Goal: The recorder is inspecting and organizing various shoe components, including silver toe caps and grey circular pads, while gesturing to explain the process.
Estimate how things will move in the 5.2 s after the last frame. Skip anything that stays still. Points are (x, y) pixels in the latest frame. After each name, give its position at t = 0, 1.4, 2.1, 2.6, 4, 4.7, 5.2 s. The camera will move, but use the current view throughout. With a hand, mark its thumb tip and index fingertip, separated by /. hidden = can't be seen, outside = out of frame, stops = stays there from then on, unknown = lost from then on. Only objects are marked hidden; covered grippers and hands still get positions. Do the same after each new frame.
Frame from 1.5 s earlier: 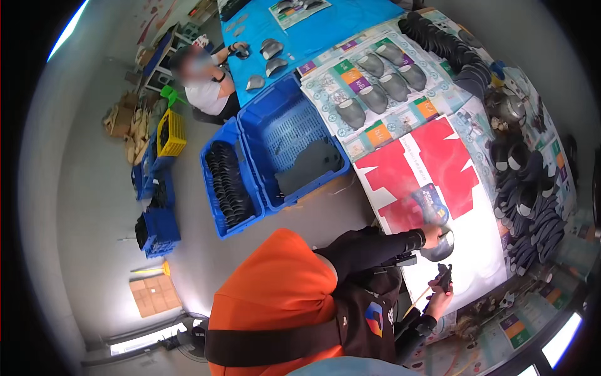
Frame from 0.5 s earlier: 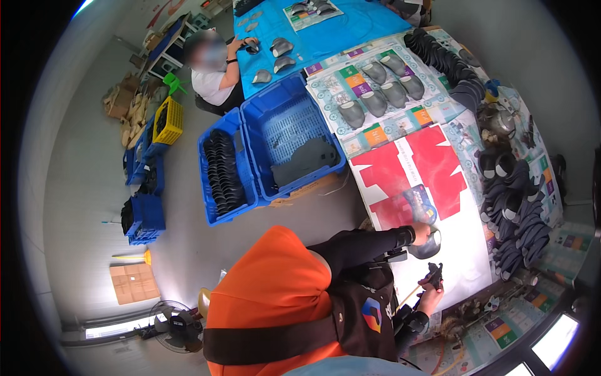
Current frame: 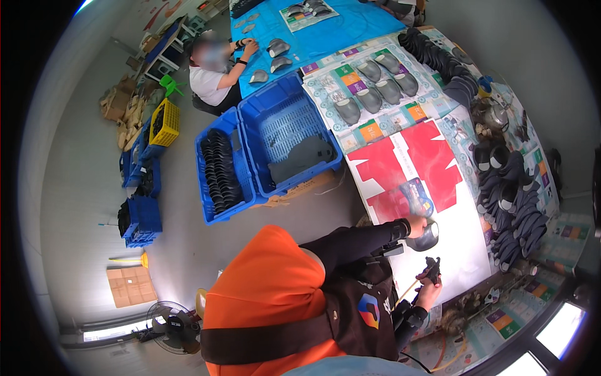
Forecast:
black spray gun: (430, 271) (418, 269) (422, 273) (417, 265) (418, 247) (424, 251) (425, 257)
left hand: (421, 228)/(424, 226) (291, 259)/(315, 199) (404, 220)/(405, 216) (418, 228)/(418, 224) (433, 236)/(431, 238) (434, 180)/(440, 183) (416, 219)/(413, 220)
right hand: (425, 278)/(425, 273) (410, 279)/(414, 270) (414, 281)/(418, 279) (409, 273)/(412, 271) (412, 252)/(414, 250) (423, 255)/(421, 251) (419, 265)/(421, 261)

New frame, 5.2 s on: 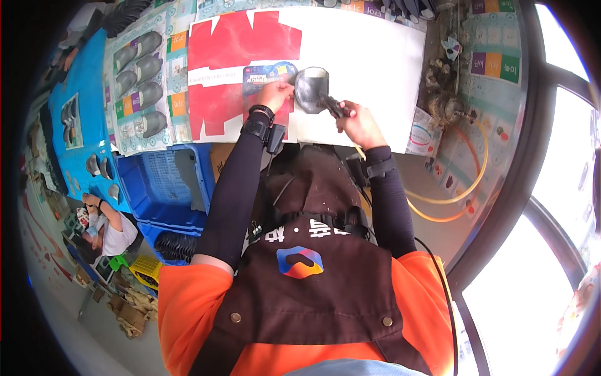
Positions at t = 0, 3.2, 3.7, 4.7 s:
black spray gun: (335, 108) (328, 100) (360, 128) (385, 146)
grey toe cap with white patch: (312, 89) (120, 114) stops
left hand: (291, 88)/(291, 91) outside (186, 315)/(178, 284) outside
right hand: (340, 121)/(339, 114) (325, 116)/(320, 107) (363, 141)/(354, 125) (384, 162)/(385, 156)

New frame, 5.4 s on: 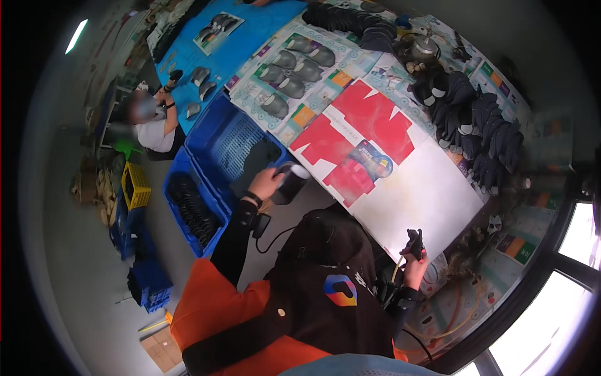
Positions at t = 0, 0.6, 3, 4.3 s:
black spray gun: (414, 244) (420, 230) (440, 211) (447, 195)
grey toe cap with white patch: (290, 182) (353, 190) (202, 174) (358, 171)
left hand: (289, 175)/(287, 173) (344, 186)/(345, 177) (207, 180)/(203, 178) (356, 171)/(358, 166)
right hand: (408, 253)/(411, 246) (412, 240)/(416, 230) (430, 214)/(438, 202) (434, 215)/(438, 207)

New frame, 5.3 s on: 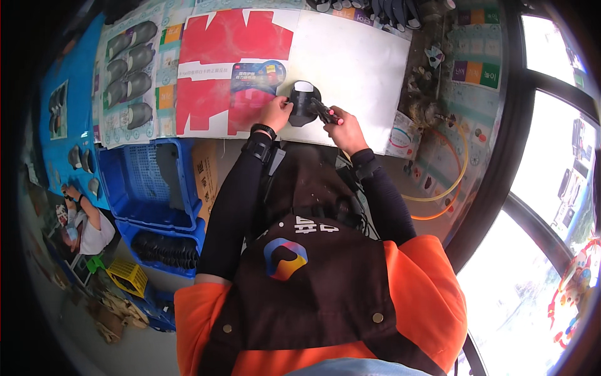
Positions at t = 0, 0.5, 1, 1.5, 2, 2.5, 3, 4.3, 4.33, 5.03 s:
black spray gun: (325, 114) (340, 111) (339, 125) (331, 132) (323, 136) (324, 131) (310, 126) (321, 111) (322, 105) (381, 117)
grey toe cap with white patch: (303, 103) (316, 104) (321, 106) (317, 109) (312, 107) (320, 103) (337, 110) (292, 100) (291, 99) (191, 124)
left hand: (292, 103)/(287, 99) (303, 102)/(293, 100) (310, 101)/(297, 98) (298, 98)/(290, 94) (292, 98)/(287, 94) (288, 89)/(289, 81) (306, 84)/(313, 94) (279, 98)/(278, 99) (279, 98)/(277, 99) (226, 94)/(230, 95)
right hand: (330, 124)/(330, 117) (340, 126)/(342, 119) (342, 137)/(344, 131) (335, 141)/(335, 134) (331, 144)/(329, 138) (322, 142)/(323, 137) (310, 135)/(311, 128) (322, 118)/(323, 113) (323, 115)/(325, 109) (376, 127)/(387, 120)

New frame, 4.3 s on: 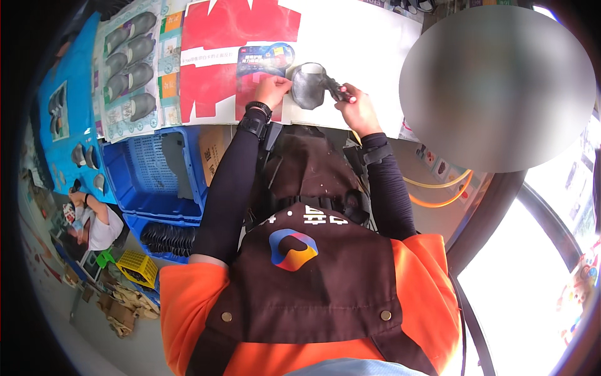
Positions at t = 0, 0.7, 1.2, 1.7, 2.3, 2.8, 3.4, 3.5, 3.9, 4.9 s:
black spray gun: (336, 90) (396, 98) hidden hidden hidden hidden hidden hidden hidden hidden
grey toe cap with white patch: (116, 86) (116, 86) (116, 86) (116, 86) (116, 86) (116, 86) (108, 98) (98, 106) (79, 111) (73, 113)
grey toe cap with white patch: (308, 85) (203, 115) (88, 148) (73, 157) (73, 157) (73, 157) (81, 149) (77, 152) (70, 135) (79, 112)
printed sheet with rows of toe caps: (130, 70) (130, 70) (130, 70) (130, 70) (134, 74) (129, 75) (113, 86) (100, 92) (78, 100) (72, 103)
left hand: (290, 83)/(288, 84) (235, 81)/(239, 81) (120, 131)/(119, 132) (134, 145)/(133, 146) (135, 128)/(136, 128) (138, 121)/(139, 116) (138, 127)/(136, 124) (132, 128)/(129, 125) (112, 108)/(109, 108) (91, 101)/(92, 91)
right hand: (338, 100)/(340, 94) (389, 112)/(400, 105) (357, 102)/(365, 86) (306, 91)/(309, 76) (296, 93)/(297, 80) (300, 92)/(300, 79) (293, 86)/(290, 74) (291, 87)/(289, 75) (289, 88)/(288, 77) (274, 82)/(272, 72)

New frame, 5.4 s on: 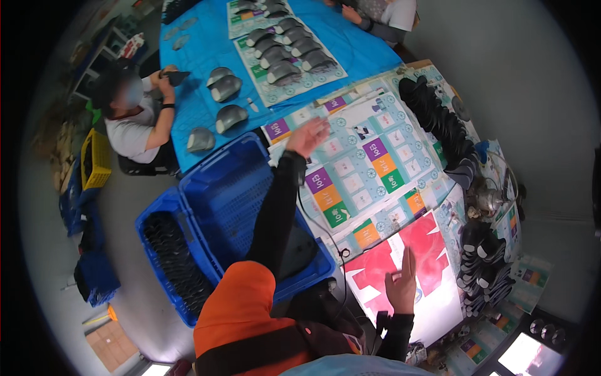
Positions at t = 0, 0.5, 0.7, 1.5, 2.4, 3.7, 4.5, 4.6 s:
stack of flat grey pads: (292, 248) (292, 248) (292, 248) (292, 248) (293, 245) (333, 322) (351, 309) (361, 306)
flat grey oval pad: hidden hidden hidden hidden hidden (339, 314) (423, 251) (423, 251)
left hand: (307, 120)/(317, 117) (269, 331)/(264, 300) outside/(237, 373) (263, 246)/(251, 244) (296, 240)/(286, 237) (325, 304)/(327, 296) (344, 293)/(341, 289) (356, 290)/(352, 286)
right hand: (391, 277)/(408, 250) outside outside (429, 357)/(467, 352) (405, 341)/(415, 332) (371, 314)/(373, 311) (408, 266)/(408, 260) (391, 288)/(383, 280)

